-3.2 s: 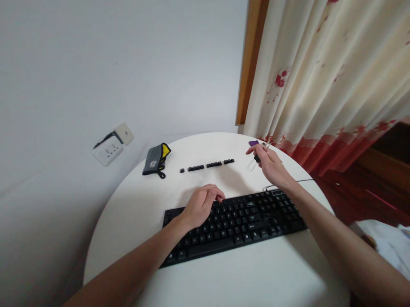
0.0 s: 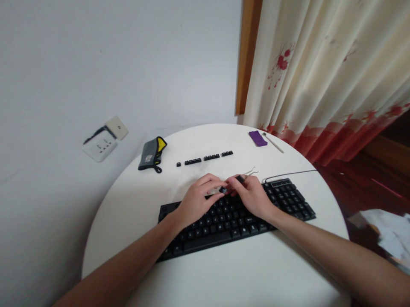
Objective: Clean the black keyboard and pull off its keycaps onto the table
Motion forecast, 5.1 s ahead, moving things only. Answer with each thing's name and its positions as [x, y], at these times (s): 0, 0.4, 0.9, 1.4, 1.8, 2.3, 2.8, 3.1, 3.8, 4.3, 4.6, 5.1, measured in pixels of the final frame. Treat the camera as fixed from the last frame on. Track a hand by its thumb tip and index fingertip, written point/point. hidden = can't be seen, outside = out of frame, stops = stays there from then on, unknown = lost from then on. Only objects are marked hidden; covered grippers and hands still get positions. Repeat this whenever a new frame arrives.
wire keycap puller with black handle: [240, 179] [240, 179] [242, 179] [239, 181] [233, 184] [235, 183] [258, 151] [246, 146] [240, 147] [241, 147] [248, 141] [250, 149]
black keycap: [222, 189] [224, 191] [223, 193] [221, 187] [222, 187] [224, 186] [244, 153] [239, 150] [234, 152] stops
left hand: [222, 194]/[227, 188] [223, 194]/[229, 189] [223, 195]/[228, 193] [224, 192]/[222, 185] [224, 192]/[222, 185] [221, 189]/[222, 185] [216, 182]/[220, 186] stops
right hand: [229, 179]/[224, 187] [229, 179]/[227, 190] [231, 177]/[226, 185] [231, 182]/[224, 185] [226, 190]/[223, 189] [226, 190]/[224, 188] [243, 156]/[243, 153] [241, 152]/[240, 150] [237, 154]/[234, 151] [237, 154]/[234, 152] [239, 145]/[239, 143] unknown

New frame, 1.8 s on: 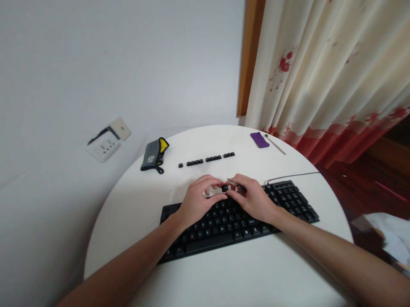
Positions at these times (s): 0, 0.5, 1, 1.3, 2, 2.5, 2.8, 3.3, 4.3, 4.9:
wire keycap puller with black handle: [236, 185] [237, 185] [260, 152] [248, 147] [242, 149] [243, 149] [250, 143] [252, 150] [261, 174] [256, 165]
black keycap: [225, 188] [226, 187] [246, 154] [241, 151] [235, 153] stops
left hand: [226, 194]/[224, 186] [223, 191]/[224, 187] [218, 183]/[222, 188] [219, 184]/[222, 190] [220, 186]/[223, 192] [220, 186]/[224, 192] [219, 187]/[223, 193] [220, 185]/[223, 193] [220, 187]/[223, 193] [222, 190]/[224, 198]
right hand: [229, 191]/[225, 190] [228, 192]/[226, 189] [245, 157]/[245, 154] [243, 153]/[241, 152] [239, 155]/[236, 153] [238, 156]/[236, 153] [241, 146]/[241, 144] unknown

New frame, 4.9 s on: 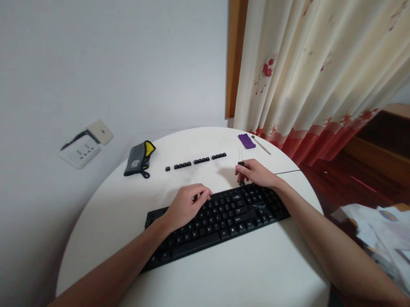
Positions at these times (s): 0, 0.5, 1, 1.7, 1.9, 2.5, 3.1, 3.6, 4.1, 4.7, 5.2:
wire keycap puller with black handle: [242, 166] [222, 180] [224, 180] [222, 181] [225, 179] [221, 185] [222, 186] [243, 153] [235, 148] stops
black keycap: [242, 183] [212, 197] [210, 195] [211, 199] [210, 194] [207, 190] [209, 189] [228, 159] [228, 154] stops
left hand: [209, 193]/[210, 200] [214, 203]/[211, 193] [211, 198]/[211, 194] [213, 200]/[218, 197] [212, 196]/[215, 193] [210, 192]/[209, 187] [210, 192]/[209, 187] [203, 186]/[208, 190] [205, 189]/[208, 195] stops
right hand: [234, 167]/[236, 177] [215, 181]/[214, 192] [214, 181]/[212, 191] [214, 182]/[216, 194] [217, 180]/[215, 188] [212, 193]/[210, 190] [213, 192]/[210, 189] [230, 161]/[230, 158] [232, 157]/[230, 155] stops

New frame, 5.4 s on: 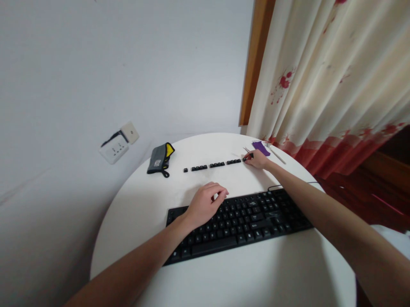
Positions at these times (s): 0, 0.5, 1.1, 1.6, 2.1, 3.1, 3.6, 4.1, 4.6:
wire keycap puller with black handle: [251, 155] [259, 150] [282, 175] [278, 183] [276, 184] [243, 182] [245, 186] stops
left hand: [226, 192]/[228, 198] [226, 193]/[228, 200] [226, 192]/[227, 199] [227, 192]/[228, 199] [226, 193]/[228, 199] [230, 198]/[229, 186] [231, 199]/[233, 192] [231, 199]/[233, 193] [230, 196]/[229, 190]
right hand: [246, 162]/[244, 160] [252, 156]/[252, 152] [277, 168]/[273, 176] [271, 179]/[269, 185] [268, 183]/[266, 189] [238, 176]/[234, 182] [239, 184]/[230, 186] [240, 184]/[235, 190] [240, 189]/[232, 189]

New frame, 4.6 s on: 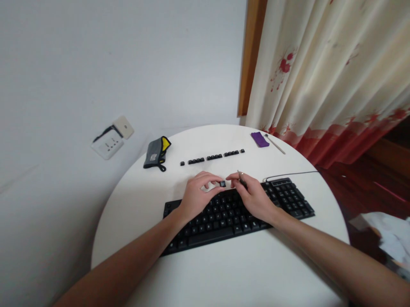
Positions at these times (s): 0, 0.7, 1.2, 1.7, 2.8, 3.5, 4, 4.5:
wire keycap puller with black handle: [242, 181] [237, 186] [261, 146] [253, 145] [253, 145] [280, 152] [281, 175] [275, 176]
black keycap: [222, 183] [225, 188] [249, 149] stops
left hand: [225, 188]/[224, 182] [229, 193]/[225, 186] [225, 188]/[224, 186] [223, 186]/[223, 193] stops
right hand: [235, 181]/[227, 181] [228, 192]/[225, 188] [249, 153]/[249, 150] [249, 152]/[248, 150] [248, 153]/[246, 150] [281, 141]/[271, 152] [276, 169]/[273, 175] [268, 173]/[268, 180]

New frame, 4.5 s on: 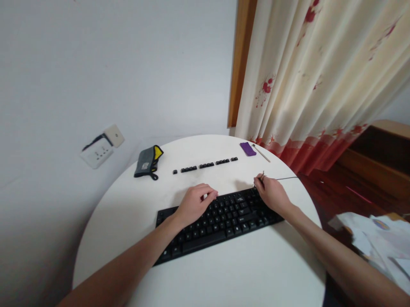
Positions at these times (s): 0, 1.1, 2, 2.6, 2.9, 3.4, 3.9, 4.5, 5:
wire keycap puller with black handle: [261, 182] [231, 182] [234, 184] [235, 182] [233, 183] [230, 186] [248, 154] [244, 154] [244, 154]
black keycap: hidden [219, 190] [217, 192] [217, 191] [216, 189] [220, 189] [242, 159] stops
left hand: [216, 192]/[216, 201] [216, 193]/[219, 191] [218, 196]/[221, 190] [217, 195]/[220, 189] [217, 194]/[217, 188] [218, 195]/[212, 190] [217, 195]/[214, 195] [219, 198]/[216, 201] [218, 197]/[216, 201]
right hand: [255, 179]/[256, 186] [223, 182]/[217, 187] [226, 181]/[220, 188] [230, 178]/[225, 185] [229, 184]/[222, 184] [223, 190]/[222, 188] [244, 161]/[243, 158] [241, 161]/[241, 159] [241, 161]/[240, 158]

